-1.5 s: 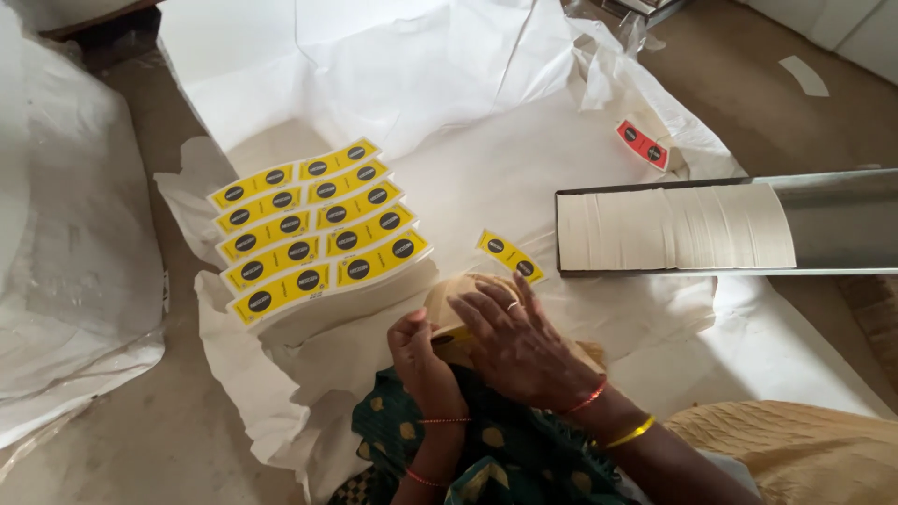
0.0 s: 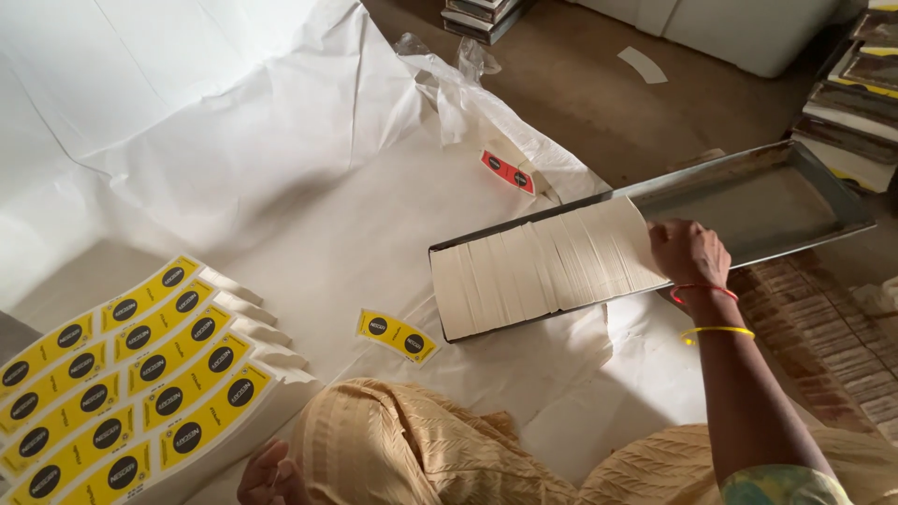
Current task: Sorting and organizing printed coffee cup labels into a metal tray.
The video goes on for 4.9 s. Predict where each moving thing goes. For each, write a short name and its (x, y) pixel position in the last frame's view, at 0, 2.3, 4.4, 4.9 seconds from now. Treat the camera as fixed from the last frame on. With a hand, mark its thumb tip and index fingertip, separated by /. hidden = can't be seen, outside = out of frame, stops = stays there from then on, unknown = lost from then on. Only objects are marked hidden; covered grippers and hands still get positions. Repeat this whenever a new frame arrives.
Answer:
left hand: (281, 463)/(280, 455) (75, 261)/(75, 266) outside outside
right hand: (650, 225)/(659, 234) (510, 287)/(507, 276) unknown

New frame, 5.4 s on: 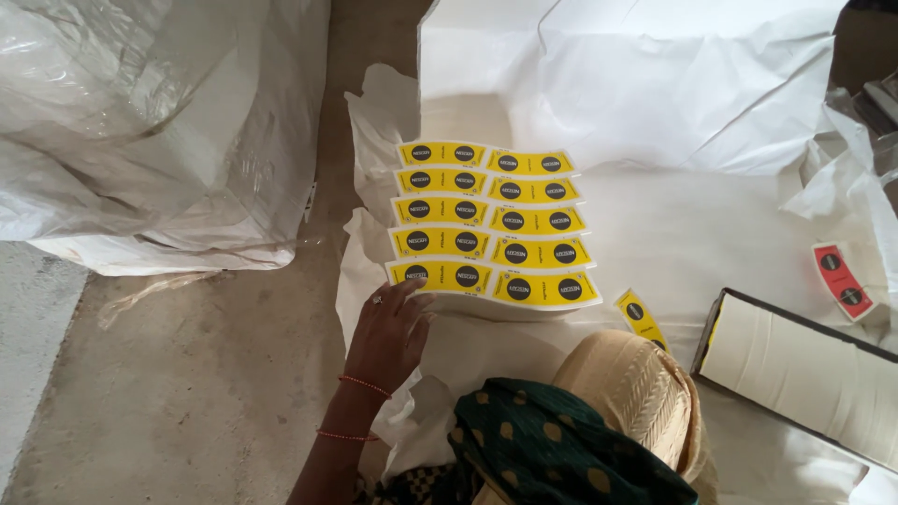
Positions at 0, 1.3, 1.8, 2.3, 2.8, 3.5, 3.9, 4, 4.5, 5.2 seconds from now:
bundle of yellow cup labels: (544, 289) (526, 267) (518, 267) (516, 269) (509, 238) (539, 265) stops
left hand: (430, 318)/(431, 295) (428, 277)/(446, 248) (456, 291)/(456, 253) (448, 274)/(451, 259) (454, 254)/(458, 230) (474, 303)/(470, 245) (485, 191)/(481, 148) (481, 131)/(485, 108) (480, 88)/(468, 121) (480, 86)/(470, 130)

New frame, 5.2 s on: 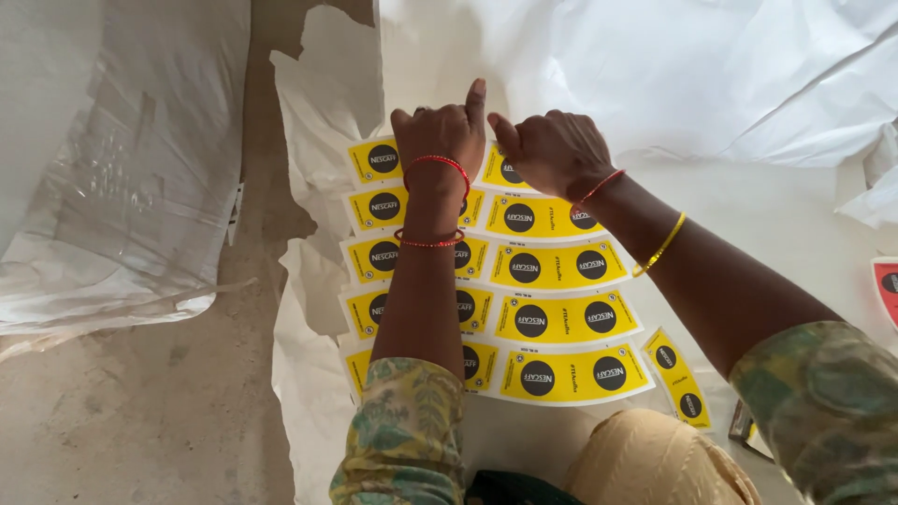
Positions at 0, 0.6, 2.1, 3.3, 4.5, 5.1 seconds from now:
bundle of yellow cup labels: (540, 171) (529, 167) (533, 190) (536, 201) (713, 144) (711, 401)
left hand: (481, 88)/(463, 148) (467, 110)/(466, 85) (460, 128)/(459, 117) (473, 99)/(462, 153) (483, 102)/(474, 146) (728, 418)/(708, 364)
right hand: (496, 122)/(532, 171) (492, 130)/(504, 139) (638, 50)/(657, 50) (504, 178)/(514, 198) (666, 113)/(631, 81) (771, 350)/(720, 370)

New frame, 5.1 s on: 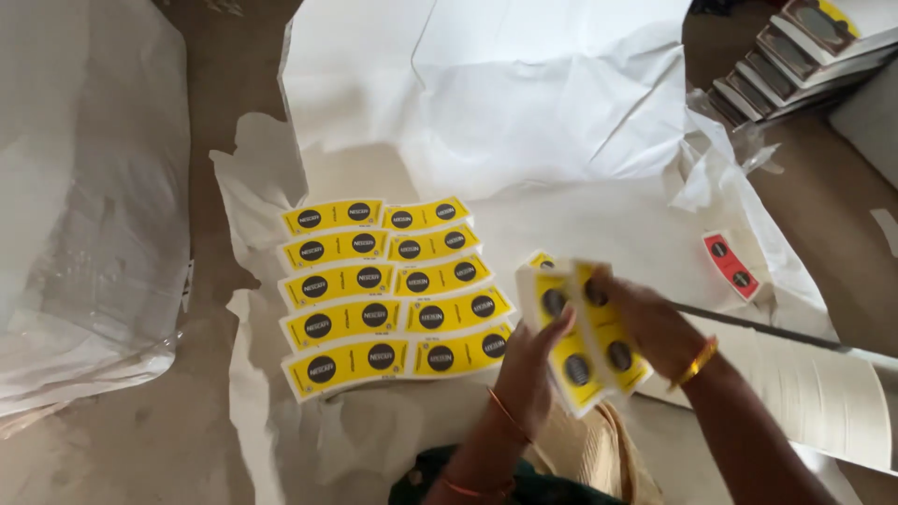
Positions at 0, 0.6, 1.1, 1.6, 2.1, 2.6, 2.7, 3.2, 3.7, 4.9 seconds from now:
bundle of yellow cup labels: (586, 334) (637, 462) (668, 477) (642, 467) (668, 462) (611, 457) (606, 455) (613, 451) (623, 450) (654, 390)
thin stack of yellow cup labels: (542, 262) (542, 262) (542, 262) (542, 262) (542, 262) (542, 262) (542, 262) (586, 292) (590, 286) hidden
left hand: (559, 312)/(556, 290) (623, 446)/(633, 431) (662, 475)/(673, 460) (607, 433)/(651, 434) (604, 429)/(659, 469) (611, 426)/(620, 421) (613, 432)/(616, 422) (610, 437)/(618, 429) (616, 432)/(626, 422) (652, 472)/(667, 394)
right hand: (597, 278)/(580, 304) (669, 436)/(668, 429) (716, 463)/(721, 458) (715, 437)/(660, 434) (766, 430)/(709, 428) (650, 401)/(652, 386) (644, 334)/(648, 323) (588, 319)/(588, 271) (591, 316)/(598, 271) outside/(764, 415)

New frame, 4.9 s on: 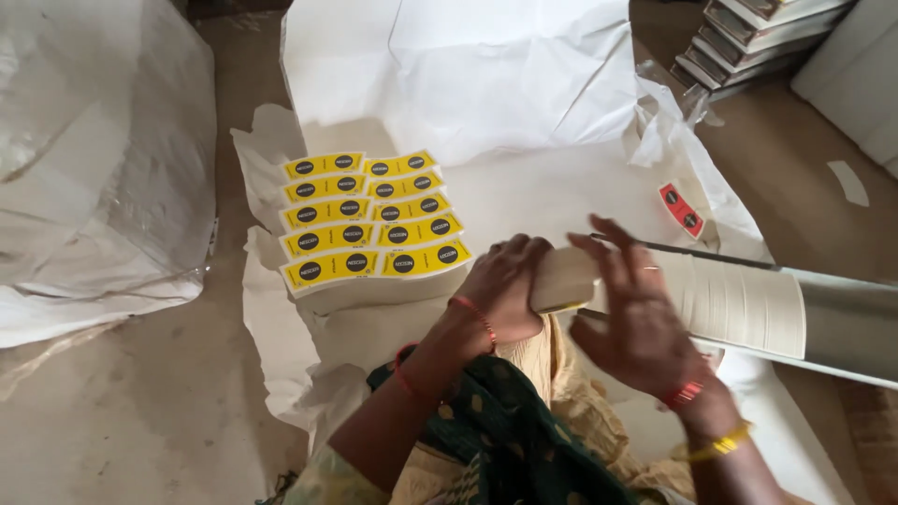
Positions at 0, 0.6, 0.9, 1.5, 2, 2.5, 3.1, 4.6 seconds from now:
bundle of yellow cup labels: (561, 281) (554, 316) (537, 319) (542, 318) (538, 328) (531, 333) (545, 319) (618, 282)
left hand: (536, 316)/(545, 258) (544, 343)/(540, 284) (531, 355)/(521, 300) (534, 355)/(519, 298) (521, 340)/(528, 297) (524, 346)/(524, 295) (524, 340)/(526, 294) (504, 310)/(493, 268)
right hand: (573, 323)/(577, 238) (558, 348)/(546, 278) (552, 348)/(602, 256) (556, 349)/(591, 260) (541, 360)/(548, 295) (522, 350)/(540, 293) (553, 345)/(545, 274) (624, 326)/(657, 286)

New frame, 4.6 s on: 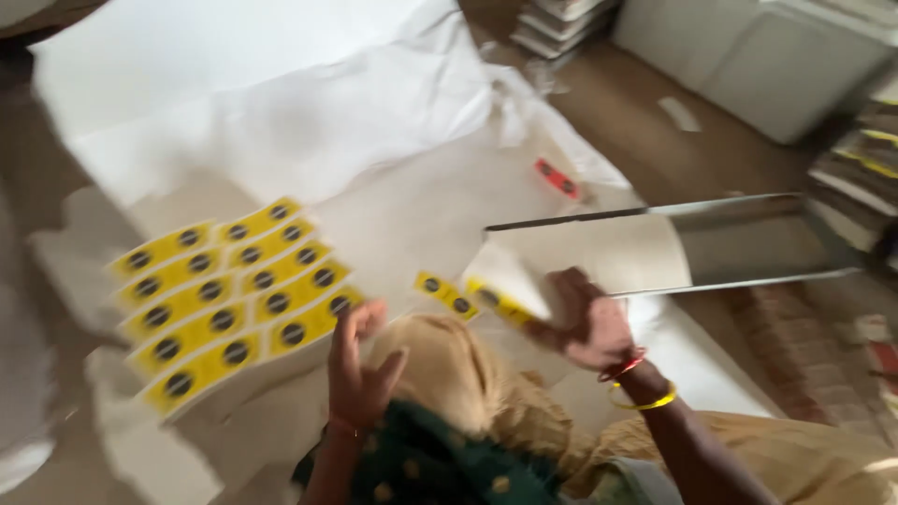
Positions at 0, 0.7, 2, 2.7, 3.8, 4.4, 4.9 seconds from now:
bundle of yellow cup labels: (516, 285) (687, 224) (701, 252) (688, 259) hidden hidden hidden
bundle of yellow cup labels: (316, 323) (316, 323) (316, 323) (316, 323) (316, 323) (303, 298) (320, 339)
left hand: (410, 350)/(386, 310) (450, 359)/(449, 347) (454, 365)/(454, 353) (456, 367)/(454, 355) (256, 269)/(226, 247) stops
right hand: (533, 327)/(552, 277) (678, 240)/(717, 232) (666, 217)/(661, 214) (679, 249)/(686, 227) (300, 268)/(313, 265) (270, 286)/(322, 291) (309, 320)/(347, 313)

